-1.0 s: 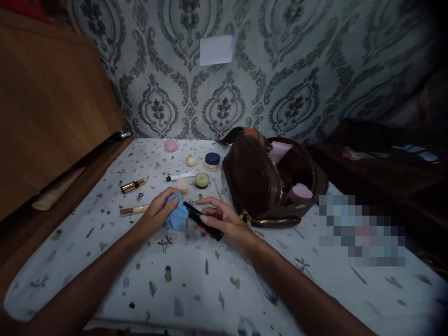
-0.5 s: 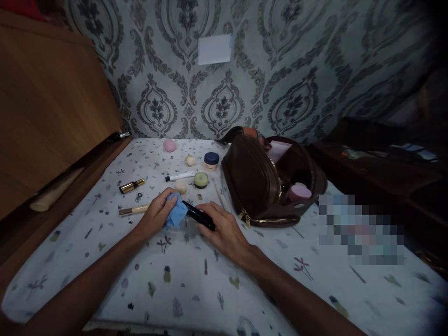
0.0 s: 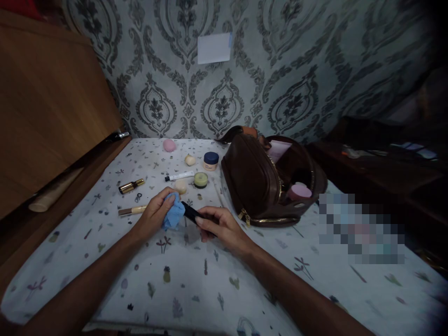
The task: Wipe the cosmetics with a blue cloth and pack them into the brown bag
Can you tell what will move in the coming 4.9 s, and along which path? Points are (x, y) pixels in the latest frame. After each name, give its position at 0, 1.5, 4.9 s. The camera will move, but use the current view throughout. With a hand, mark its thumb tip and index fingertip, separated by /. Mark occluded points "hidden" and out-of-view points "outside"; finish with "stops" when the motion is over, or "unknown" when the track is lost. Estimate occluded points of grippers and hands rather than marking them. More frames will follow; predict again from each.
blue cloth: (174, 213) (182, 222) hidden
black cosmetic tube: (195, 216) (194, 220) (302, 144)
left hand: (176, 195)/(177, 203) (184, 209)/(190, 206) unknown
right hand: (193, 220)/(193, 224) (191, 217)/(195, 230) (305, 147)/(300, 144)

